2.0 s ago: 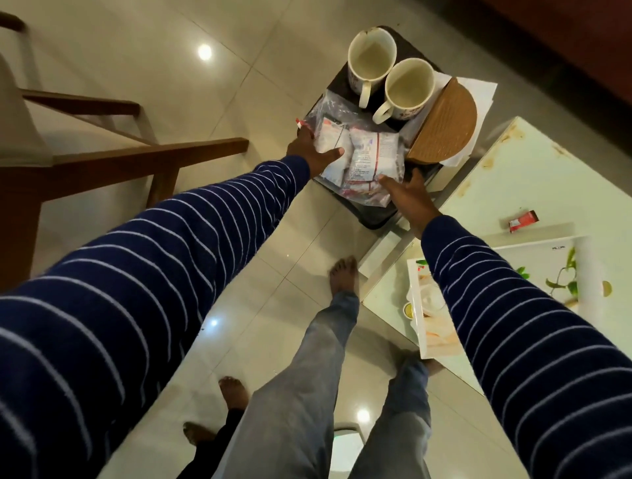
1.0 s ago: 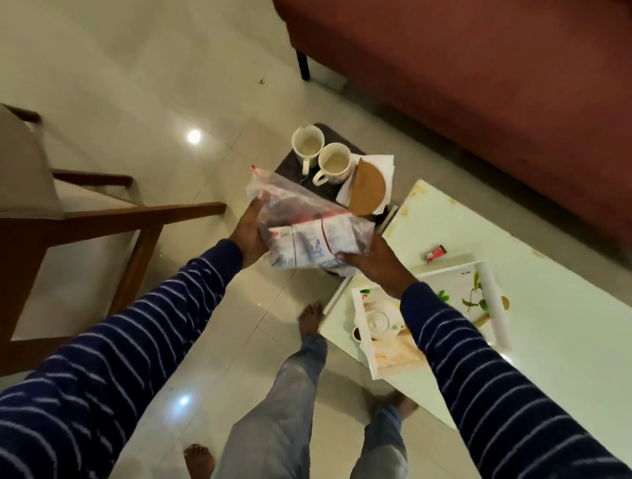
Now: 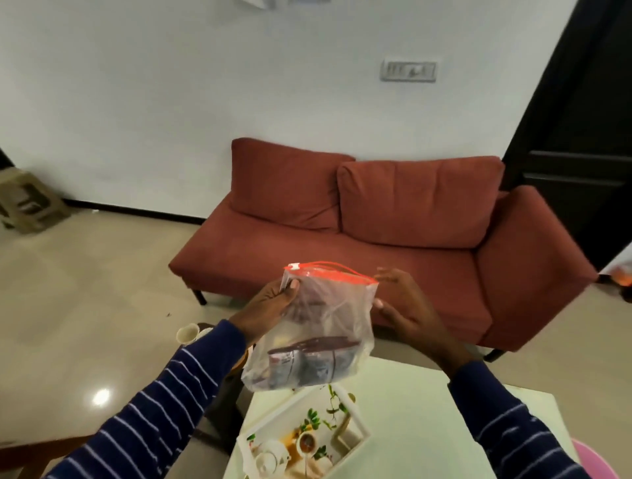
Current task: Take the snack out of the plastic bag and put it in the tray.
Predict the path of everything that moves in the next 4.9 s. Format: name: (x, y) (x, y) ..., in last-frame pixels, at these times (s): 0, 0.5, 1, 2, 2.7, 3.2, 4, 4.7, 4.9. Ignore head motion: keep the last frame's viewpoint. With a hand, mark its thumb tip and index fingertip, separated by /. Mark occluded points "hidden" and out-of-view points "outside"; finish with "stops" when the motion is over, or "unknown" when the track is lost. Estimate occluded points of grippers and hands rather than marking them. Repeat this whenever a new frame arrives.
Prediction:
clear plastic zip bag with red seal: (314, 331) (343, 319) (318, 341) (405, 317) (372, 232) (375, 241) (425, 291) (425, 310) (421, 334)
left hand: (302, 276)/(316, 293) (330, 251)/(341, 263) (315, 225)/(323, 230) (382, 162)/(392, 166) (319, 85)/(331, 89) (328, 110)/(339, 117) (416, 164)/(384, 164) (384, 219)/(402, 207) (394, 240)/(404, 222)
right hand: (374, 298)/(373, 274) (315, 224)/(307, 216) (302, 199)/(302, 195) (391, 149)/(379, 146) (473, 164)/(461, 164) (481, 189)/(476, 178) (425, 166)/(413, 171) (455, 187)/(452, 168) (434, 255)/(420, 256)

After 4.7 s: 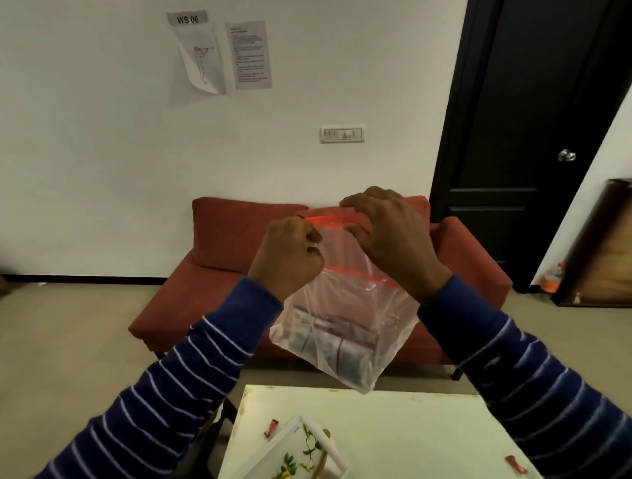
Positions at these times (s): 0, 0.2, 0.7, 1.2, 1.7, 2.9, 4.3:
clear plastic zip bag with red seal: (341, 306) (340, 325) (332, 336) (314, 360) (277, 393) outside hidden
red and yellow aloo bhujia packet: hidden hidden hidden hidden (298, 341) (307, 435) (303, 433)
left hand: (305, 245)/(318, 236) (315, 259)/(322, 246) (321, 280)/(328, 259) (287, 327)/(290, 305) (273, 354)/(273, 347) outside/(249, 478) unknown
right hand: (346, 219)/(343, 207) (341, 266)/(332, 267) (327, 288)/(320, 277) (321, 312)/(319, 317) (318, 330)/(315, 330) (316, 425)/(313, 421) outside

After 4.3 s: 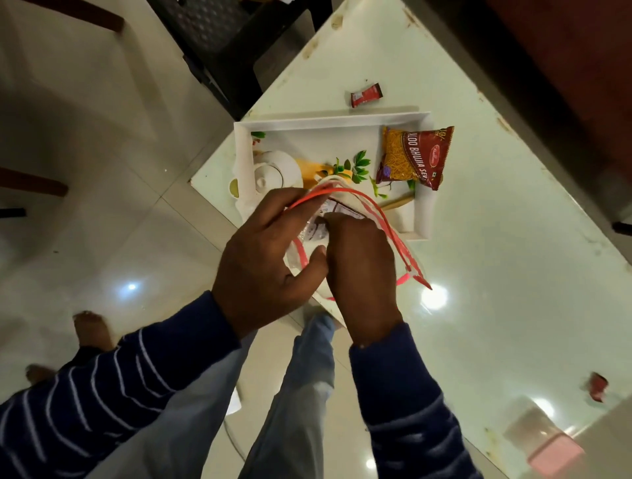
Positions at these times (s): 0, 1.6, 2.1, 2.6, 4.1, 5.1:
clear plastic zip bag with red seal: hidden (358, 234) (314, 228) (295, 216) (292, 214) (305, 205)
red and yellow aloo bhujia packet: hidden hidden hidden hidden (413, 194) (398, 178)
right hand: (346, 240)/(338, 246) (439, 249)/(412, 236) unknown

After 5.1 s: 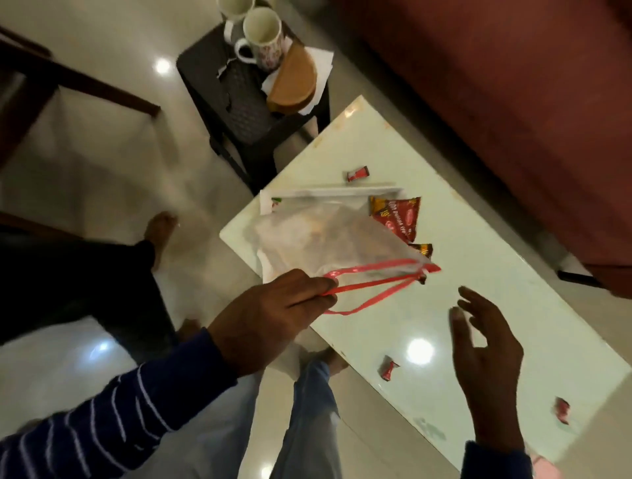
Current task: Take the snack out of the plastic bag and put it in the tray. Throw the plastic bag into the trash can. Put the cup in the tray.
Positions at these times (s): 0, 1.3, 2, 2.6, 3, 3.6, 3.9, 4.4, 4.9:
clear plastic zip bag with red seal: (336, 247) outside outside outside outside (577, 420) (577, 420) hidden hidden
right hand: (449, 308)/(461, 286) outside outside outside outside (624, 466)/(630, 458) outside (499, 355)/(502, 344) (445, 303)/(443, 295)

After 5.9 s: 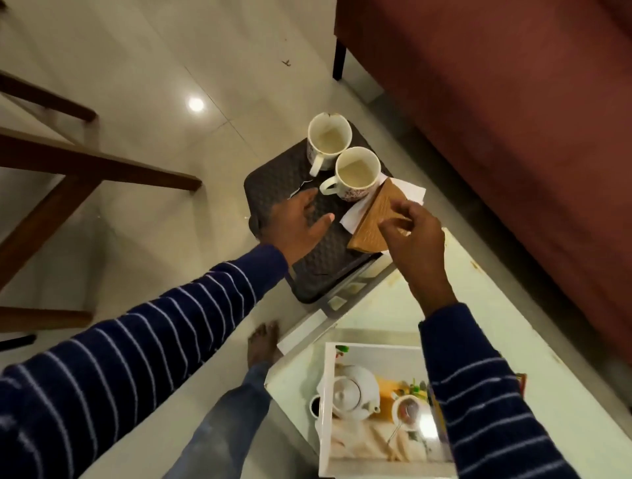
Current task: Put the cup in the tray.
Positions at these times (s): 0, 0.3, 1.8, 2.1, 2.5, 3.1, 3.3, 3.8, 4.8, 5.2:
white mug with red floral pattern: (357, 173) (356, 172) (371, 388) (368, 382) stops
white floral mug with chipped rim: (329, 138) (329, 138) (329, 138) (329, 138) (329, 138) (328, 138) (329, 142) (313, 175) (379, 464) (368, 450)
left hand: (333, 216)/(315, 189) (334, 198)/(323, 178) (338, 393)/(339, 380) (337, 386)/(340, 371) (313, 318)/(302, 289) (325, 165)/(316, 161) (316, 169)/(314, 169) (292, 212)/(289, 220) (344, 474)/(356, 440) (341, 465)/(355, 437)
right hand: (377, 216)/(393, 193) (349, 191)/(376, 152) (353, 404)/(386, 376) (350, 396)/(383, 372) (382, 355)/(424, 323) (350, 172)/(363, 130) (326, 170)/(342, 127) (307, 210)/(339, 166) (365, 477)/(399, 454) (354, 463)/(379, 444)

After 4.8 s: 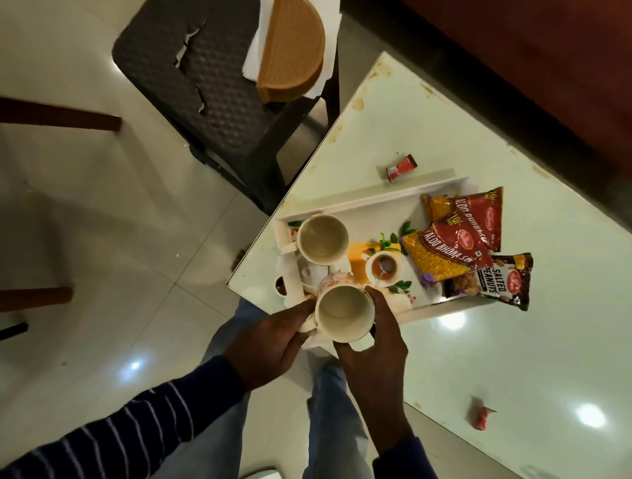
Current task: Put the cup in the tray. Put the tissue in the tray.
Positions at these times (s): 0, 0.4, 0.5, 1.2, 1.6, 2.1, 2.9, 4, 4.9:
brown semicircular napkin holder: (292, 49) (292, 49) (292, 49) (292, 49) (291, 37) (237, 49) (400, 259) (373, 245) (373, 245)
white paper tissues: (326, 40) (326, 40) (326, 40) (326, 40) (326, 40) (326, 40) (326, 40) (326, 40) (293, 42)
left hand: (311, 330)/(319, 298) (309, 324)/(319, 297) (309, 323)/(319, 297) (238, 88)/(236, 85) (268, 76)/(264, 70) (224, 65)/outside (381, 245)/(405, 222) (282, 103)/(275, 91) (264, 35)/(245, 34)
right hand: (329, 324)/(361, 293) (326, 322)/(350, 299) (324, 322)/(349, 299) (339, 134)/(352, 114) (297, 64)/(304, 73) (265, 76)/(270, 71) (393, 294)/(416, 288) (388, 181)/(418, 167) (319, 45)/(322, 59)

